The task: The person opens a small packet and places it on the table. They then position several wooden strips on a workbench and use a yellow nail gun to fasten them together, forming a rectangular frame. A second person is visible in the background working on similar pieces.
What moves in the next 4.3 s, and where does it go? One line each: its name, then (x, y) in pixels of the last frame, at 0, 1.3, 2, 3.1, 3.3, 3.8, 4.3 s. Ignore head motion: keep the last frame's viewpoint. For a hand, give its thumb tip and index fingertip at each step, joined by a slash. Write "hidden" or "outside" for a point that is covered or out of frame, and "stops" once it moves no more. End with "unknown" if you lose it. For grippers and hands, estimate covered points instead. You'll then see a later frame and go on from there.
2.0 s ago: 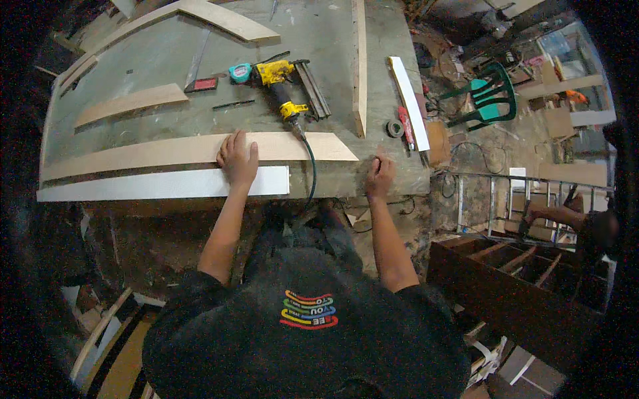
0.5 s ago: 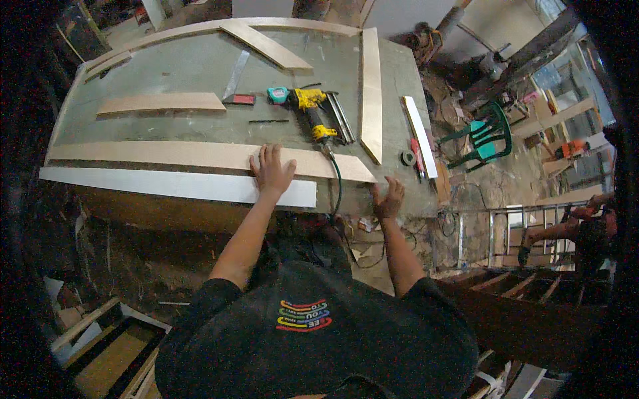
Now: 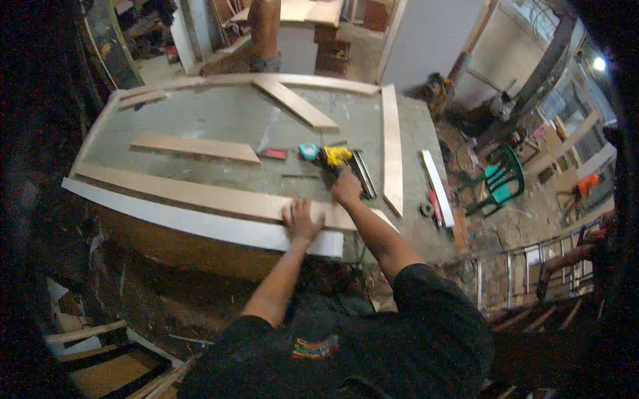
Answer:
yellow nail gun: (344, 170) (417, 355) (415, 356) (385, 270) (386, 261) (395, 254) (396, 254)
wide mitered wooden strip: (392, 148) (393, 148) (391, 165) (395, 179) (396, 179) (403, 185) (403, 185)
left hand: (322, 215)/(306, 199) (394, 182)/(402, 170) (394, 194)/(395, 185) (392, 208)/(399, 206) (392, 207)/(397, 207) (400, 208)/(402, 208) (399, 208)/(400, 208)
right hand: (332, 183)/(346, 171) (405, 368)/(411, 363) (404, 377)/(416, 365) (387, 290)/(387, 275) (384, 281)/(382, 268) (389, 277)/(386, 261) (390, 275)/(385, 260)

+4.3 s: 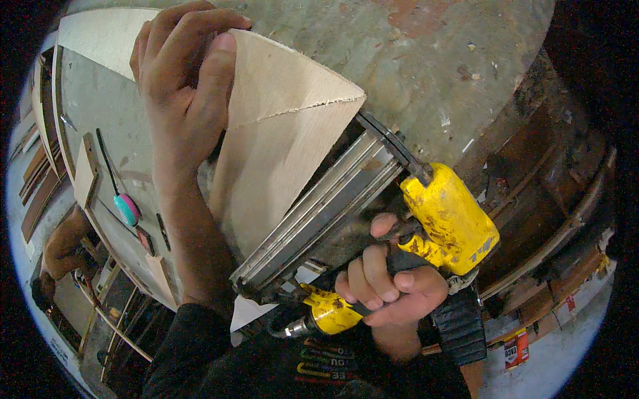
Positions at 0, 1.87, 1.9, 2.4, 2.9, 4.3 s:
yellow nail gun: (379, 237) (405, 215) (406, 214) (399, 218) (386, 219) (364, 236)
wide mitered wooden strip: (122, 42) outside outside (171, 12) (148, 49) (164, 97)
left hand: (222, 39)/(228, 22) (325, 125)/(279, 63) (326, 124)/(280, 62) (333, 127)/(280, 64) (305, 134)/(275, 61) (213, 70)/(190, 30)
right hand: (411, 282)/(375, 215) (406, 282)/(366, 223) (408, 282)/(368, 221) (402, 287)/(369, 217) (397, 288)/(366, 216) (394, 296)/(357, 216)

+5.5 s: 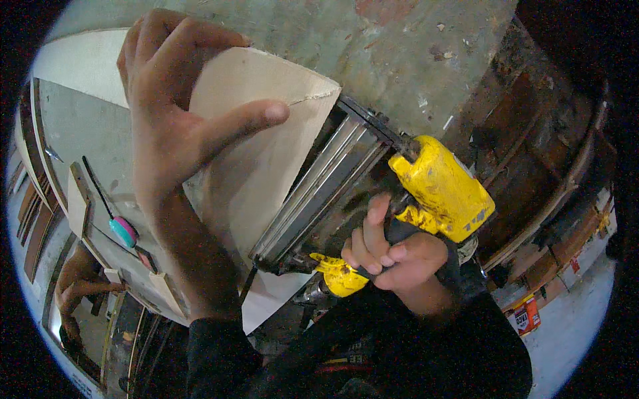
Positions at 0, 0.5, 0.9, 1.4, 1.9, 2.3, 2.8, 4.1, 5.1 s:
yellow nail gun: (384, 209) (378, 213) (378, 218) (371, 217) (368, 217) (369, 219) (376, 204) (385, 213) (383, 215)
wide mitered wooden strip: (105, 65) (96, 73) (87, 78) (89, 89) (88, 95) (87, 96) (106, 74) (105, 76) (113, 76)
left hand: (276, 110)/(231, 46) (273, 110)/(230, 49) (275, 111)/(226, 47) (270, 113)/(217, 18) (258, 114)/(189, 12) (254, 116)/(185, 12) (256, 125)/(180, 17) (265, 114)/(199, 13) (271, 110)/(206, 9)
right hand: (403, 258)/(370, 208) (403, 257)/(371, 214) (404, 258)/(371, 214) (401, 258)/(366, 214) (398, 257)/(362, 211) (397, 261)/(353, 204) (392, 264)/(346, 203) (395, 268)/(357, 217) (393, 271)/(348, 219)

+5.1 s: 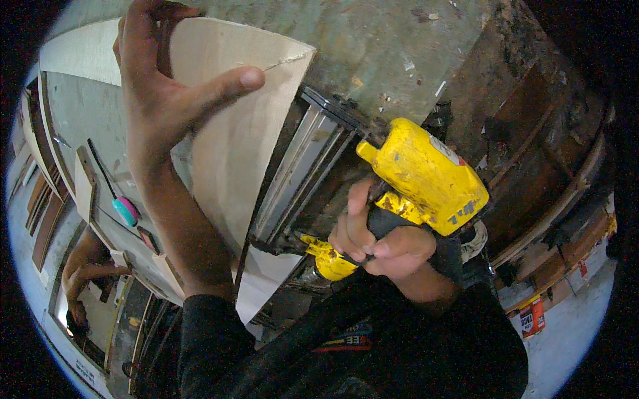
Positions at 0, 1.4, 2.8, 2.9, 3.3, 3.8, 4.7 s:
yellow nail gun: (377, 190) outside hidden hidden hidden hidden hidden
wide mitered wooden strip: (102, 52) (179, 43) outside outside (143, 20) (144, 11) (140, 6)
left hand: (254, 76)/outside (209, 63)/outside unknown

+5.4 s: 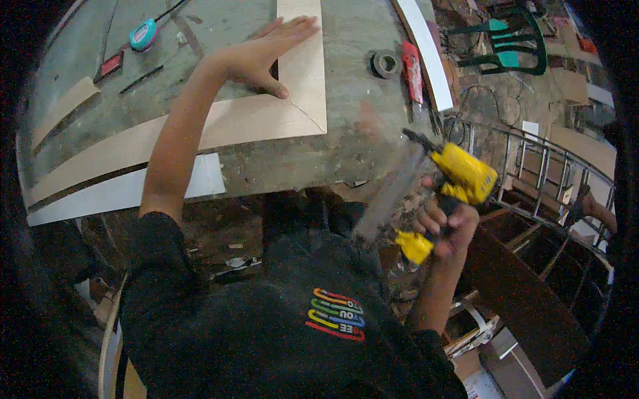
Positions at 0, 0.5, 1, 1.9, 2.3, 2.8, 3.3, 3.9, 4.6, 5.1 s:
yellow nail gun: (431, 195) (402, 170) (424, 132) (435, 133) (437, 135) (443, 128) (462, 140) (485, 122) (185, 34) (192, 34)
wide mitered wooden strip: (300, 15) outside stops
left hand: (287, 100)/(316, 31) (274, 96)/(263, 88) (272, 67)/(262, 68) (287, 51)/(278, 54) (295, 45)/(286, 48) (268, 21)/(265, 10) (301, 57)/(310, 30) (307, 49)/(301, 32) (150, 37)/(182, 28) (181, 19)/(188, 33)
right hand: (456, 218)/(423, 180) (423, 176)/(393, 147) (444, 145)/(423, 111) (452, 146)/(433, 107) (457, 146)/(439, 107) (463, 136)/(446, 103) (481, 144)/(473, 134) (501, 111)/(489, 122) (147, 50)/outside (266, 64)/(285, 38)

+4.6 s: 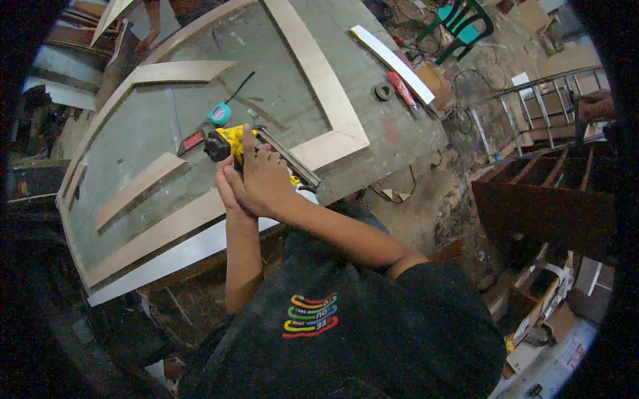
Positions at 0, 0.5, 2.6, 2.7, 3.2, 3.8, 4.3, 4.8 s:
yellow nail gun: (250, 155) (248, 147) (292, 149) (292, 149) (293, 146) (298, 149) stops
left hand: (222, 156)/(242, 146) (236, 135)/(245, 145) (287, 131)/(303, 142) (287, 131)/(302, 143) (291, 134)/(303, 147) (293, 142)/(306, 153) stops
right hand: (227, 170)/(257, 125) (313, 177)/(319, 155) (350, 172)/(362, 119) stops

